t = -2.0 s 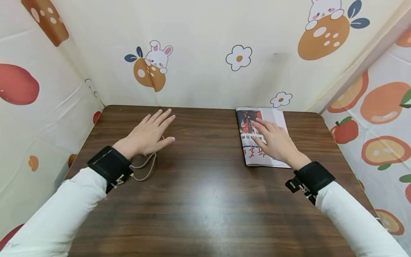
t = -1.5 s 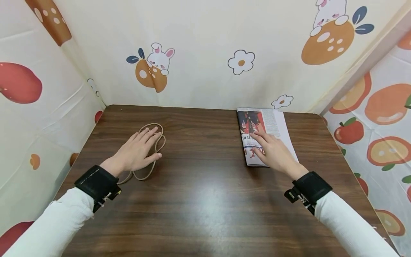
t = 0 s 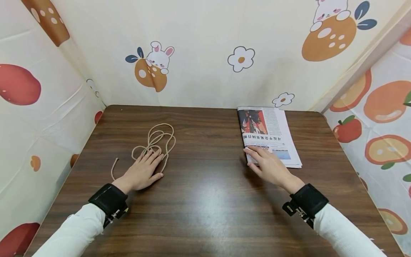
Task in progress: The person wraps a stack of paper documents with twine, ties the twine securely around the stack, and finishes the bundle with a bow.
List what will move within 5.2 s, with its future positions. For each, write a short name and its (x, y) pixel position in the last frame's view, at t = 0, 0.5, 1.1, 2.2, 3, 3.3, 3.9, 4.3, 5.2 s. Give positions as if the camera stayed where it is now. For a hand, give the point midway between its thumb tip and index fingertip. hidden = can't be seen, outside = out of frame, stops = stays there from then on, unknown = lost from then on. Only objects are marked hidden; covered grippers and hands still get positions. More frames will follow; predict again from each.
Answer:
beige twine: (153, 145) (168, 146) (193, 151) (207, 155) (207, 157) (204, 160) (206, 166) stops
left hand: (162, 165) (178, 168) (198, 178) (206, 181) (187, 181) (181, 180) (173, 178) (168, 179) (156, 179)
right hand: (247, 158) (240, 163) (233, 164) (225, 161) (232, 171) (235, 176) (248, 179) (262, 178) (282, 173)

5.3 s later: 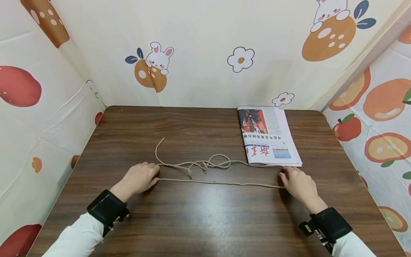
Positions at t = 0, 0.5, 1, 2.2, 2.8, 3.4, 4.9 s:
beige twine: (206, 166) (206, 168) (202, 169) (194, 166) (203, 167) (209, 172) (211, 191)
left hand: (155, 179) (170, 174) (184, 170) (179, 169) (167, 166) (146, 165) (160, 171)
right hand: (284, 173) (253, 167) (213, 171) (202, 173) (231, 165) (271, 161) (290, 164)

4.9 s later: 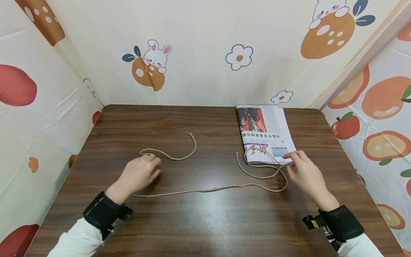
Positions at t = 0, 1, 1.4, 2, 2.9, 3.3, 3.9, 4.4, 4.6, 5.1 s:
beige twine: (209, 191) (214, 191) (214, 179) (215, 173) stops
left hand: (158, 170) (186, 193) (172, 180) (162, 172) (171, 164) (171, 157) (167, 160) (149, 163) (142, 163) (135, 165)
right hand: (289, 163) (275, 172) (274, 172) (285, 171) (280, 165) (276, 163) (276, 164) (300, 160) (311, 157) (334, 151)

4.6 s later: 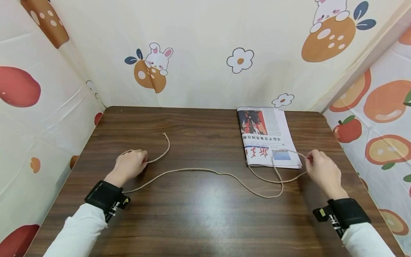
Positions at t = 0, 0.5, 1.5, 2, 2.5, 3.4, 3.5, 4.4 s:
left hand: (143, 164) (136, 166) (163, 171) stops
right hand: (312, 160) (335, 154) (290, 173) (295, 178) (315, 172) (313, 170) (304, 170) (293, 177)

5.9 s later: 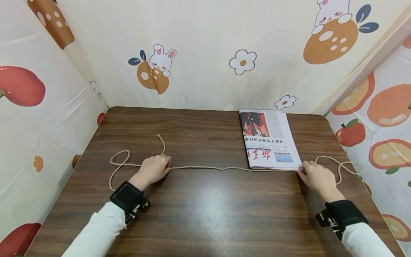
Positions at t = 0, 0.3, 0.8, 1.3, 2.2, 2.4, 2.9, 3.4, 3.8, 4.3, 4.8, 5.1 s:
beige twine: (220, 169) (221, 169) (245, 171) stops
left hand: (166, 169) (171, 168) (200, 158) (225, 150) (240, 137) (243, 137) (247, 138) stops
right hand: (305, 174) (305, 169) (300, 152) (294, 146) (298, 146) (298, 147) (296, 147) (295, 148) (293, 149) stops

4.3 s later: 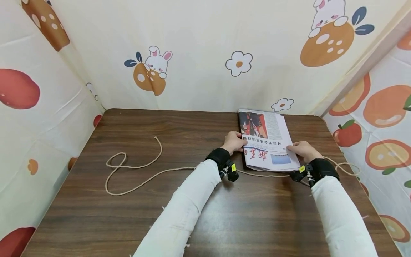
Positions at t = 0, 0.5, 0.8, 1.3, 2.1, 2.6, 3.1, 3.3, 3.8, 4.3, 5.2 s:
stack of folded newspapers: (268, 140) (269, 139) (268, 140) (267, 140) (265, 139) (260, 138) (242, 146) (235, 153) (224, 169) (219, 173) (215, 175)
left hand: (245, 140) (246, 138) (245, 138) (244, 139) (242, 139) (235, 138) (216, 146) (208, 154) (195, 173) (191, 177) (186, 178)
right hand: (289, 149) (290, 147) (289, 146) (288, 145) (285, 142) (280, 141) (267, 149) (260, 157) (250, 173) (244, 178) (245, 178)

